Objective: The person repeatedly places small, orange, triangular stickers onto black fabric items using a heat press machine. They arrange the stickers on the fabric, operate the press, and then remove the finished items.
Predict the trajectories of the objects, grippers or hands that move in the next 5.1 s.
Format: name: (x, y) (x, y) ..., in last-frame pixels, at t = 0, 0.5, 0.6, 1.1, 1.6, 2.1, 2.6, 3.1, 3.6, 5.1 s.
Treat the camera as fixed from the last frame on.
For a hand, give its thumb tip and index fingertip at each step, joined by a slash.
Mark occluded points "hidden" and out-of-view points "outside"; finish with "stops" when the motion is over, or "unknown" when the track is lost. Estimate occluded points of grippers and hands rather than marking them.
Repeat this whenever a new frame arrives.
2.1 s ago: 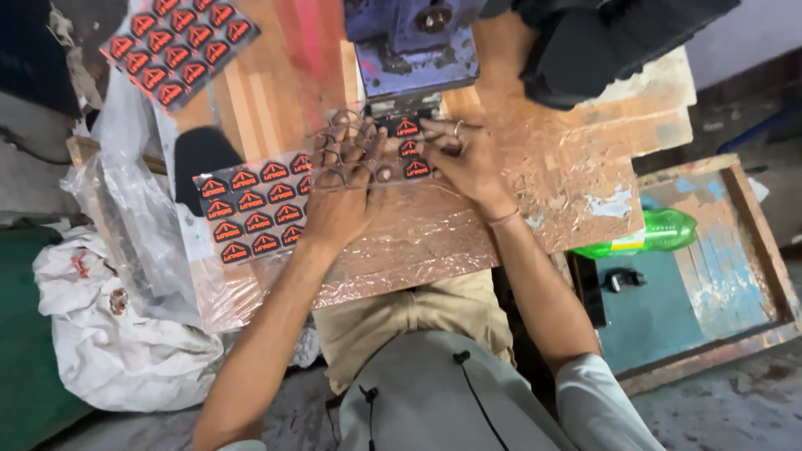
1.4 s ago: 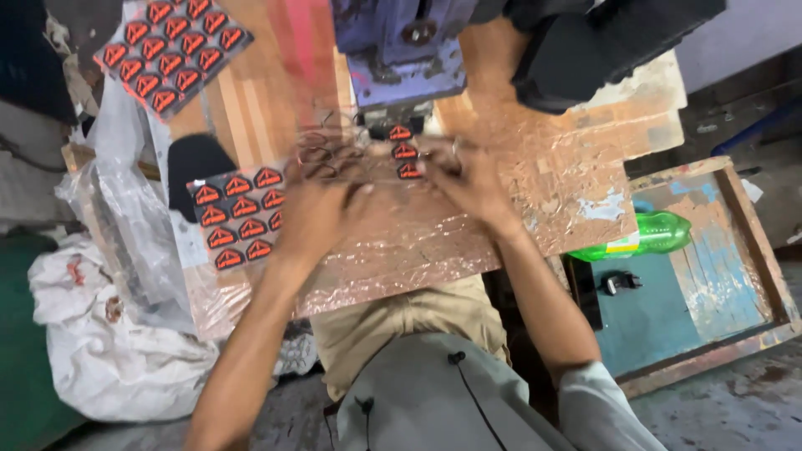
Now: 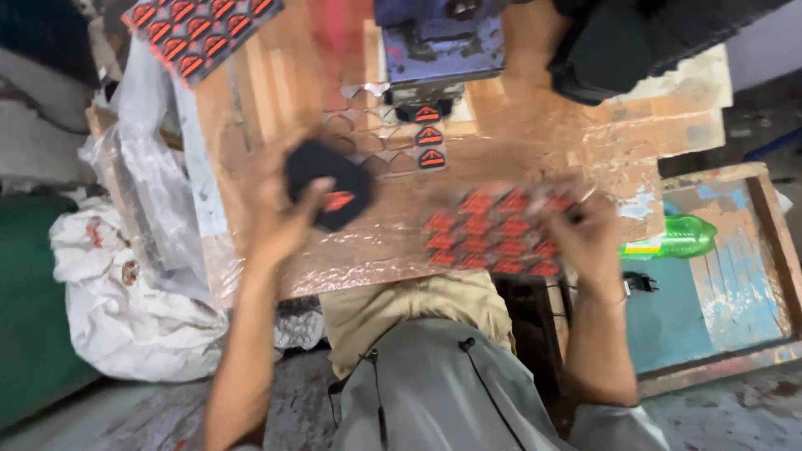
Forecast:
mostly empty clear sticker sheet: (383, 130) (383, 130) (383, 130) (387, 139) (291, 224) (245, 205) (245, 205) (245, 205) (245, 205) (185, 235)
nearly full orange sticker sheet: (495, 231) (530, 176) (535, 177) (573, 195) (573, 195) (573, 195) (573, 195) (637, 218) (470, 108) (466, 98)
black fabric piece: (424, 109) (424, 109) (424, 109) (424, 102) (301, 144) (268, 139) (268, 139) (268, 139) (268, 139) (176, 182)
black fabric piece: hidden hidden hidden (610, 55) (538, 101) (420, 104) (423, 103) (420, 109) stops
left hand: (328, 183)/(299, 133) (237, 143)/(184, 109) (341, 119)/(295, 59) (422, 104)/(415, 61) (308, 186)/(291, 137) (400, 147)/(381, 87) (412, 161)/(400, 108) (407, 164)/(398, 115) (401, 153)/(399, 113) (201, 189)/(186, 180)
right hand: (531, 204)/(529, 196) (583, 154)/(599, 136) (581, 156)/(597, 138) (611, 123)/(648, 74) (559, 184)/(550, 166) (431, 169)/(445, 103) (438, 159)/(448, 110) (664, 224)/(675, 214) (498, 102)/(502, 81) (536, 188)/(537, 174)

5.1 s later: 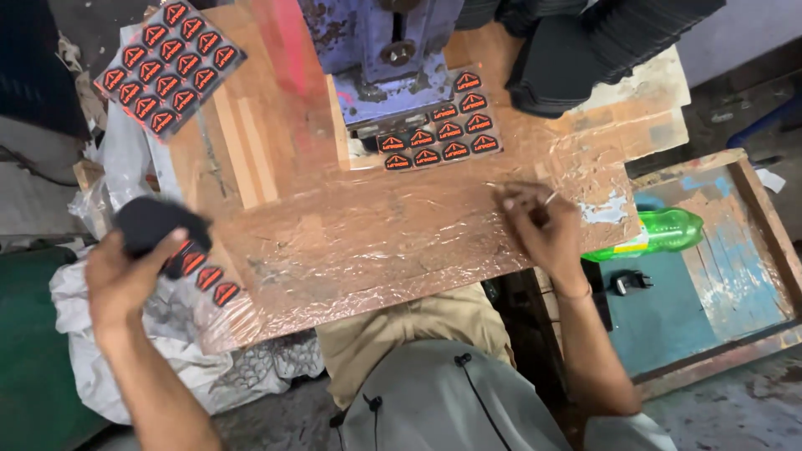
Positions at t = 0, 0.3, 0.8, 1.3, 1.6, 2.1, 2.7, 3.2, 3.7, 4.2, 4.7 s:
mostly empty clear sticker sheet: (175, 282) (332, 289) (338, 290) (507, 208) (503, 206) (550, 201) (550, 201) (550, 201) (550, 201) (589, 206) (362, 152)
nearly full orange sticker sheet: (436, 125) (436, 125) (436, 125) (436, 125) (436, 125) (441, 117) (279, 231) (241, 220) stops
black fabric piece: (163, 232) (326, 234) (353, 214) (134, 236) hidden hidden hidden hidden hidden hidden hidden
black fabric piece: (391, 138) (391, 138) (391, 138) (391, 138) (391, 138) (394, 123) (212, 215) (183, 210) stops
black fabric piece: hidden hidden hidden hidden hidden (566, 56) (564, 58) (392, 133) stops
left hand: (188, 236)/(173, 228) (336, 240)/(329, 225) (356, 201)/(347, 201) (133, 235)/(97, 228) (156, 217)/(120, 198) (403, 120)/(378, 70) (232, 230)/(214, 223) (384, 182)/(356, 130) (386, 184)/(369, 137) stops
right hand: (508, 202)/(507, 188) (386, 270)/(376, 247) (363, 315)/(363, 305) (562, 177)/(566, 169) (551, 168)/(555, 156) (602, 145)/(633, 114) (600, 98)/(607, 87) (405, 193)/(416, 135) (408, 178)/(412, 137) (640, 222)/(635, 218) (413, 161)/(405, 137)

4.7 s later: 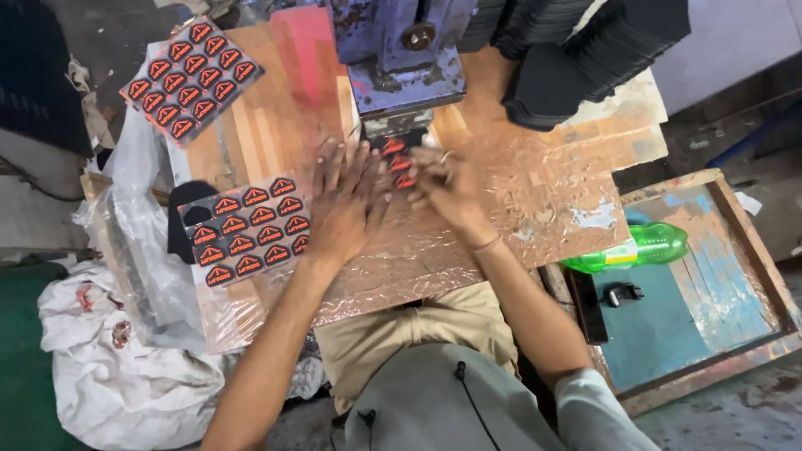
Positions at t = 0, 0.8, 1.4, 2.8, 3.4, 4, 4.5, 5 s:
mostly empty clear sticker sheet: (361, 169) (355, 152) (354, 156) (354, 156) (346, 149) (355, 141) (227, 237) (230, 239)
nearly full orange sticker sheet: (246, 232) (246, 232) (246, 232) (514, 200) (517, 191) (546, 197) stops
black fabric piece: (193, 220) (193, 220) (193, 220) (155, 256) hidden hidden hidden hidden
black fabric piece: (396, 140) (396, 140) (396, 140) (396, 140) (396, 140) (390, 137) (246, 197) (245, 197)
black fabric piece: hidden hidden hidden hidden (532, 83) (542, 83) (406, 197) (398, 144)
left hand: (382, 197)/(369, 152) (383, 192)/(371, 150) (298, 204)/(261, 166) (180, 266)/(113, 242) (367, 160)/(312, 85) (387, 136)/(360, 79) (252, 221)/(205, 161) (395, 191)/(375, 143)
right hand: (410, 176)/(402, 154) (409, 159)/(409, 143) (440, 204)/(435, 185) (542, 198)/(551, 194) (557, 180)/(569, 163) (562, 123)/(562, 94) (422, 273)/(427, 221) (412, 183)/(415, 137)

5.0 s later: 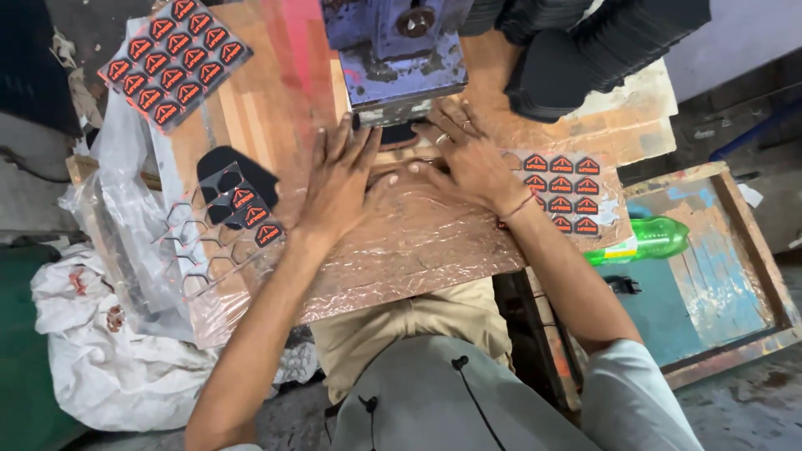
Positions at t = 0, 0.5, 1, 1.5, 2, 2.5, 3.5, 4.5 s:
mostly empty clear sticker sheet: (219, 232) (219, 232) (219, 232) (219, 232) (219, 232) (219, 232) (346, 236) (528, 198)
nearly full orange sticker sheet: (549, 193) (549, 193) (588, 199) (429, 101) (428, 98) (427, 98) (237, 207) (237, 207)
black fabric piece: (237, 185) (237, 185) (237, 185) (237, 185) (237, 185) (237, 185) (352, 201) hidden
left hand: (394, 180)/(374, 130) (392, 183)/(373, 137) (383, 190)/(368, 148) (378, 178)/(374, 143) (380, 175)/(375, 145) (378, 179)/(375, 145) (361, 176)/(363, 170) (252, 157)/(210, 125)
right hand: (413, 172)/(417, 125) (424, 187)/(433, 148) (614, 208)/(620, 197) (466, 106)/(462, 95) (460, 105)/(461, 100) (461, 106)/(464, 91) (377, 219)/(373, 214) (579, 170)/(576, 155)

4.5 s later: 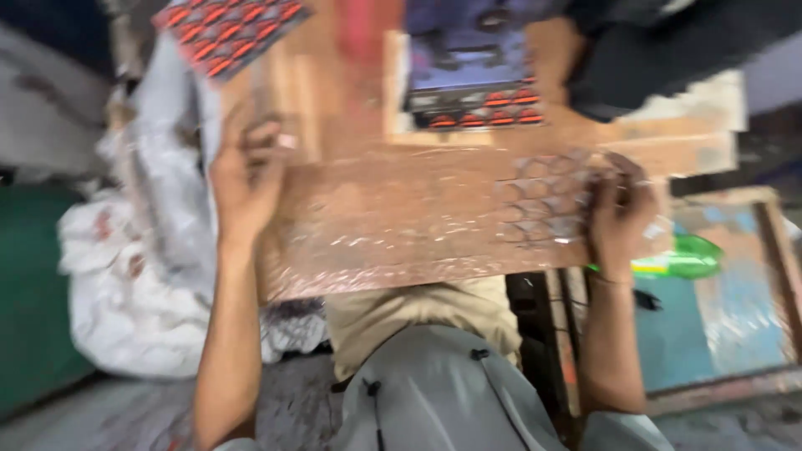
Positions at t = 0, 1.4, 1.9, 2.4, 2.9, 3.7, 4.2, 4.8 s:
mostly empty clear sticker sheet: (554, 200) (576, 193) (576, 193) (618, 208) (373, 134) (317, 122) (388, 109) (379, 107)
left hand: (278, 139)/(238, 104) (403, 170)/(369, 108) (417, 173)/(402, 122) (415, 170)/(405, 124) (414, 173)/(407, 131) (410, 193)/(403, 155) (419, 173)/(409, 123) (427, 178)/(404, 135)
right hand: (611, 175)/(609, 159) (431, 190)/(449, 129) (439, 167)/(448, 125) (677, 215)/(676, 212) (420, 147)/(413, 130) (371, 127)/(366, 107) (443, 133)/(444, 117) (435, 118)/(432, 108)

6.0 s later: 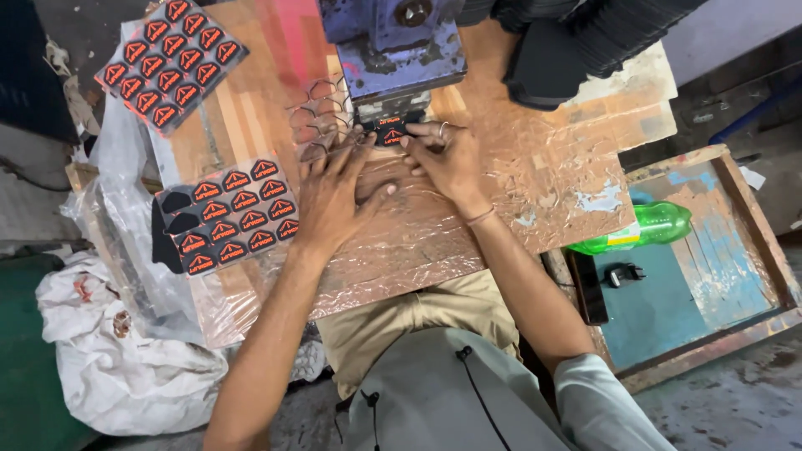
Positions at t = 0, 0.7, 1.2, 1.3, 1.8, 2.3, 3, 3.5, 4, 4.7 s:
mostly empty clear sticker sheet: (343, 115) (345, 116) (338, 118) (338, 118) (338, 118) (338, 118) (338, 118) (345, 110) (250, 192) (214, 218)
nearly full orange sticker sheet: (229, 215) (229, 215) (229, 215) (226, 220) (370, 230) (403, 234) (514, 179) (561, 173) stops
black fabric piece: (173, 231) (173, 231) (173, 231) (169, 226) (300, 229) (327, 194) hidden hidden hidden hidden
black fabric piece: (391, 129) (391, 129) (391, 129) (391, 129) (391, 129) (391, 129) (391, 129) (387, 122) (291, 176) (240, 190)
black fabric piece: hidden hidden hidden hidden hidden hidden hidden (555, 53) (546, 53) (397, 130)
left hand: (393, 187)/(370, 133) (394, 187)/(372, 133) (279, 189)/(227, 151) (201, 226)/(161, 213) (332, 240)/(299, 201) (350, 239)/(288, 156) (147, 240)/(95, 234) (376, 142)/(391, 121) (292, 232)/(299, 208) (387, 180)/(365, 128)
right hand: (405, 142)/(408, 129) (406, 139)/(407, 126) (446, 189)/(441, 171) (464, 206)/(460, 194) (395, 231)/(388, 202) (453, 235)/(446, 232) (551, 172)/(562, 159) (591, 135)/(628, 97) (560, 98)/(564, 80) (411, 176)/(414, 123)

